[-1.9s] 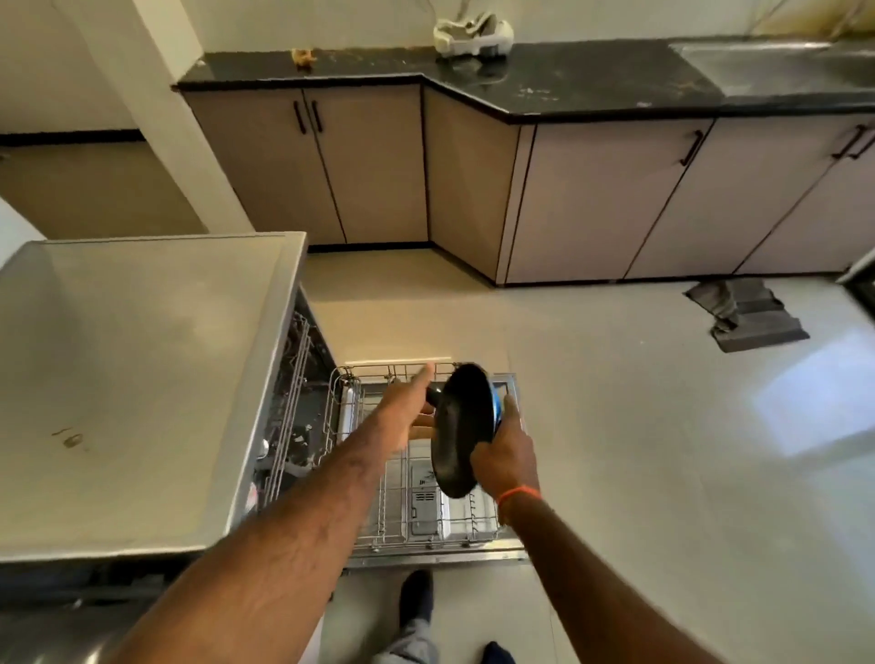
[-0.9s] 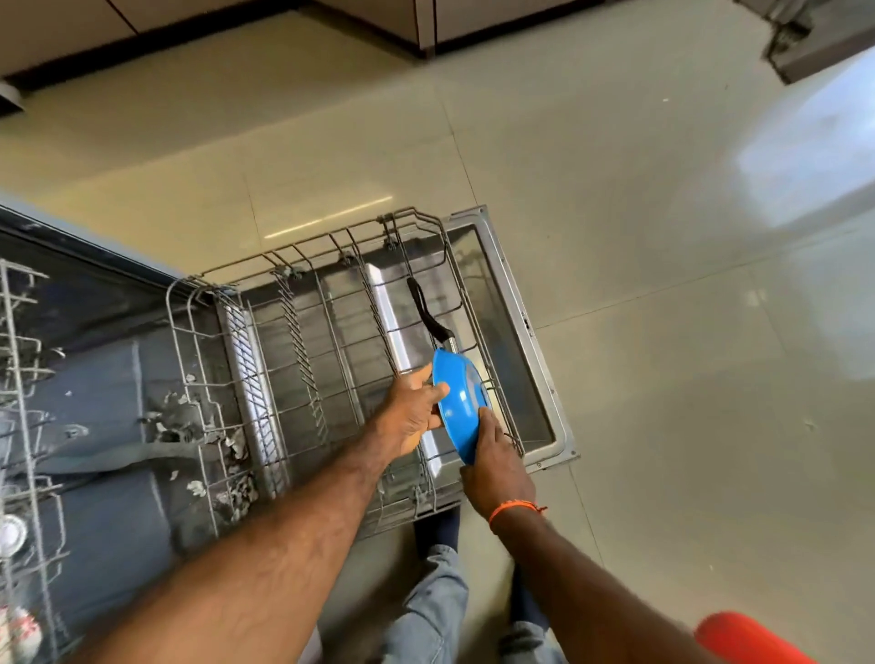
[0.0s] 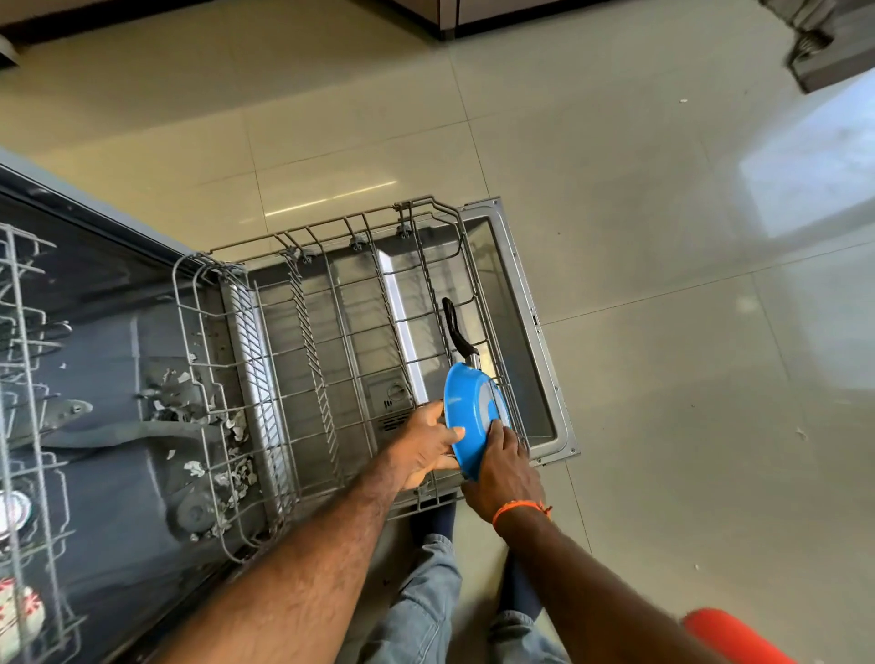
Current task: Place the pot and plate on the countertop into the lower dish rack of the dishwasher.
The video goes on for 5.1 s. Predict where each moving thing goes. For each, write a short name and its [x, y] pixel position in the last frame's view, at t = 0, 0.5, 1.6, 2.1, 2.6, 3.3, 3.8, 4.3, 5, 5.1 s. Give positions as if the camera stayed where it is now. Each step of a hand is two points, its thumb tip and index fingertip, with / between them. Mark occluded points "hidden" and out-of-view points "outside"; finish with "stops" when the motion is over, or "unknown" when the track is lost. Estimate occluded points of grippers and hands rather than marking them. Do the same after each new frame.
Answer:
left hand: [460, 439]/[458, 415] [450, 425]/[416, 400] unknown
right hand: [465, 485]/[493, 427] [439, 480]/[478, 396] outside unknown

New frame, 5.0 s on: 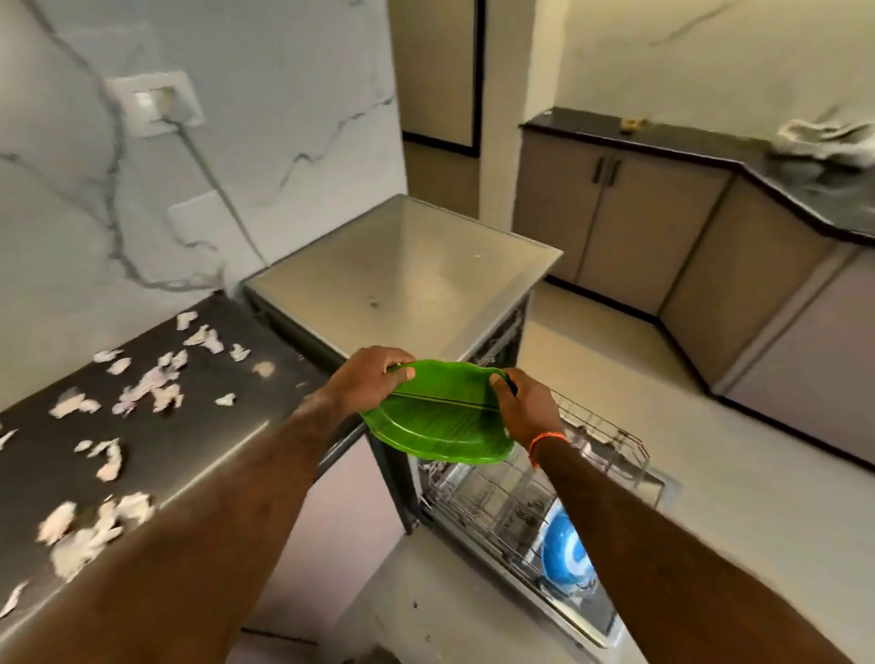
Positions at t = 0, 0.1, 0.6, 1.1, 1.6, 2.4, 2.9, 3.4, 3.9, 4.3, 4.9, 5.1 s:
green leaf-shaped plate: [442, 411] [470, 413] [552, 422] [559, 407] [555, 403] [541, 402] stops
left hand: [412, 375]/[413, 373] [445, 373]/[449, 373] [526, 380]/[535, 381] [535, 372]/[546, 370] [535, 377]/[539, 376] [522, 389]/[523, 375] [541, 428]/[536, 415] [477, 477]/[464, 463] [268, 624]/[234, 592] outside outside outside
right hand: [494, 377]/[495, 378] [527, 386]/[527, 387] [608, 408]/[604, 416] [597, 406]/[591, 408] [586, 404]/[581, 403] [563, 408]/[568, 400] [570, 440]/[571, 431] [509, 461]/[497, 446] [289, 571]/[268, 564] outside outside outside

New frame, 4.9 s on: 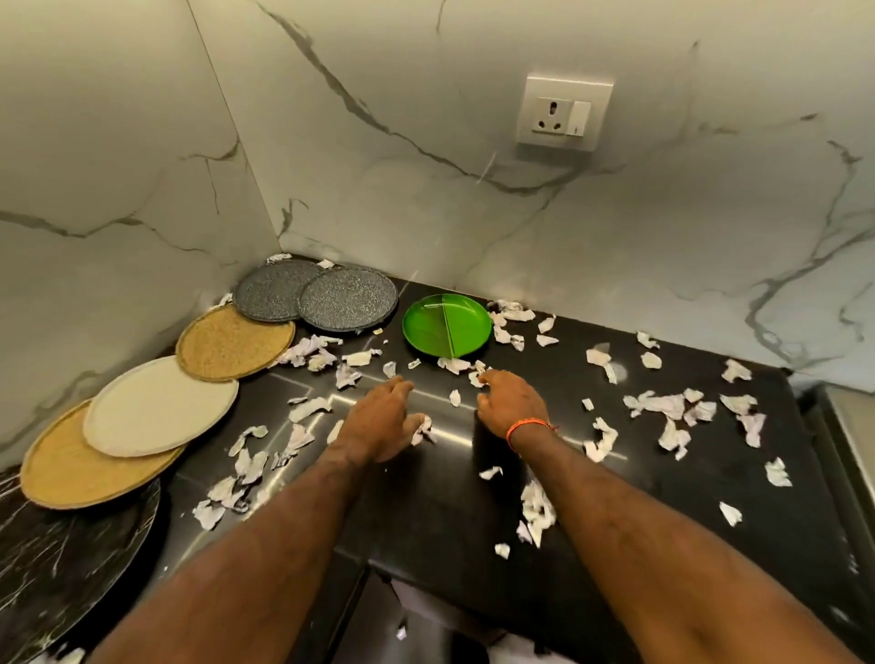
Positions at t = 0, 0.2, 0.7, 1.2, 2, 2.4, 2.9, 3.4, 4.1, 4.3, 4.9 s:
round green plate: [447, 324] [447, 324] [447, 335] [504, 394] outside outside outside outside outside stops
left hand: [423, 416]/[409, 384] [426, 388]/[412, 358] [418, 367]/[404, 341] [445, 385]/[452, 376] outside outside outside outside outside outside outside
right hand: [481, 398]/[480, 385] [472, 358]/[486, 348] [488, 352]/[479, 344] [553, 442]/[557, 416] outside outside outside outside outside outside outside

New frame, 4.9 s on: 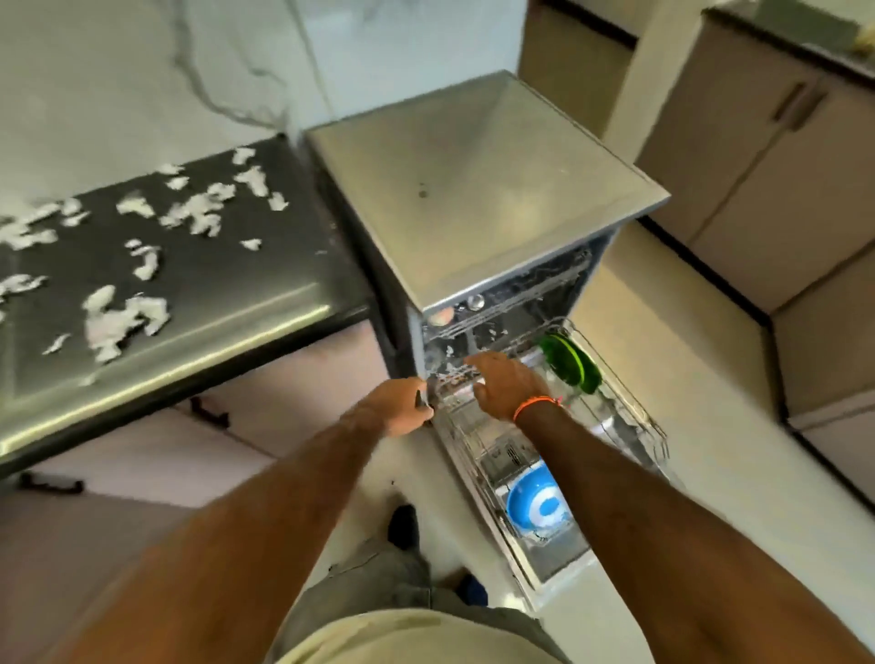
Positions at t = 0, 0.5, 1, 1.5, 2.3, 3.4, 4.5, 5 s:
grey speckled plate: outside outside outside outside outside [28, 287] [481, 331] [489, 406]
left hand: [429, 411]/[418, 393] [141, 454]/[132, 428] outside outside outside outside [458, 278]/[468, 260] [472, 388]/[488, 394]
right hand: [478, 386]/[468, 363] [200, 418]/[186, 406] [3, 435]/outside outside outside [50, 222]/[76, 225] [469, 396]/[484, 345] [501, 437]/[497, 415]

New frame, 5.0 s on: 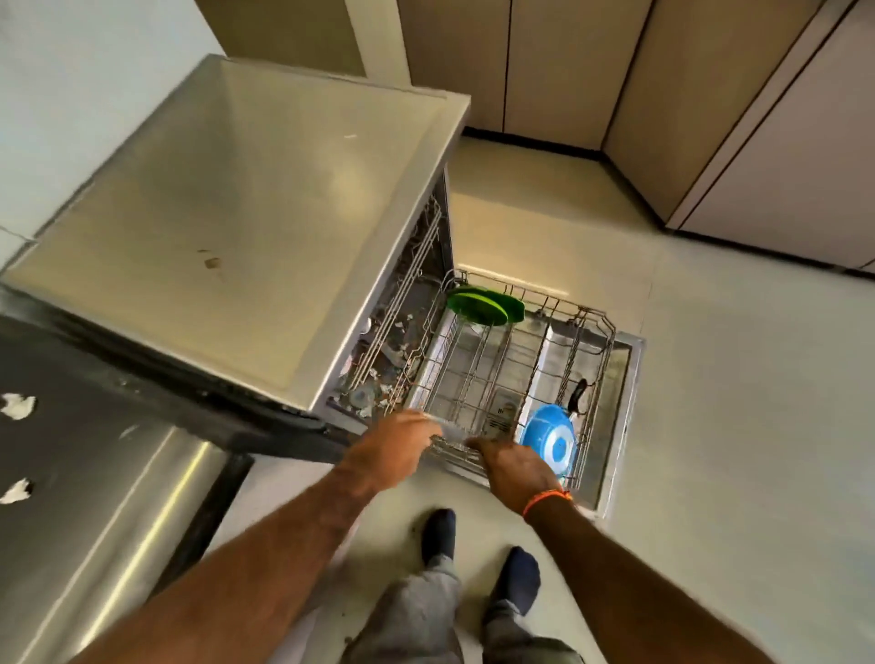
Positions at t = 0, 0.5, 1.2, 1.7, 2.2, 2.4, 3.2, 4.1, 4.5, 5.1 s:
grey speckled plate: [451, 435] [434, 423] [426, 422] hidden hidden hidden hidden hidden hidden hidden
left hand: [422, 435]/[442, 425] [398, 438]/[418, 428] [406, 455]/[399, 427] [299, 583]/[271, 547] outside outside outside unknown
right hand: [486, 458]/[466, 436] [462, 450]/[445, 430] [450, 456]/[447, 433] [344, 558]/[310, 535] outside outside outside outside outside outside

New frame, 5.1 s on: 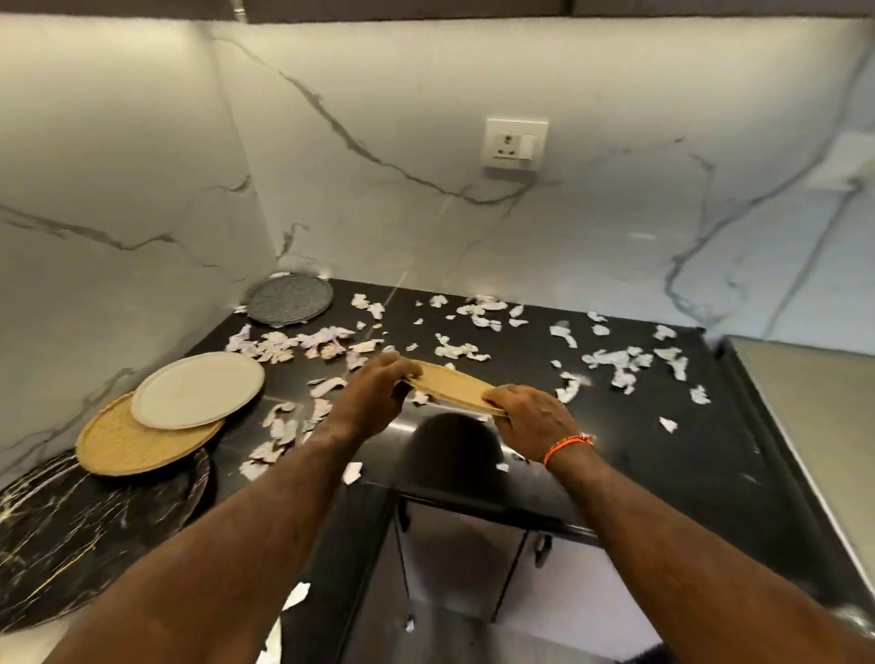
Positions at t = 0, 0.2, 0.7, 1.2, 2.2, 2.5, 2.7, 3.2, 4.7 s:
tan speckled plate: [453, 386] [536, 412] [870, 607] outside outside outside outside outside hidden
left hand: [408, 386]/[420, 371] [493, 396]/[499, 380] [796, 553]/[810, 532] outside outside outside outside outside [640, 603]/[635, 565]
right hand: [497, 409]/[484, 395] [575, 441]/[564, 426] outside outside outside outside outside outside [677, 598]/[650, 553]

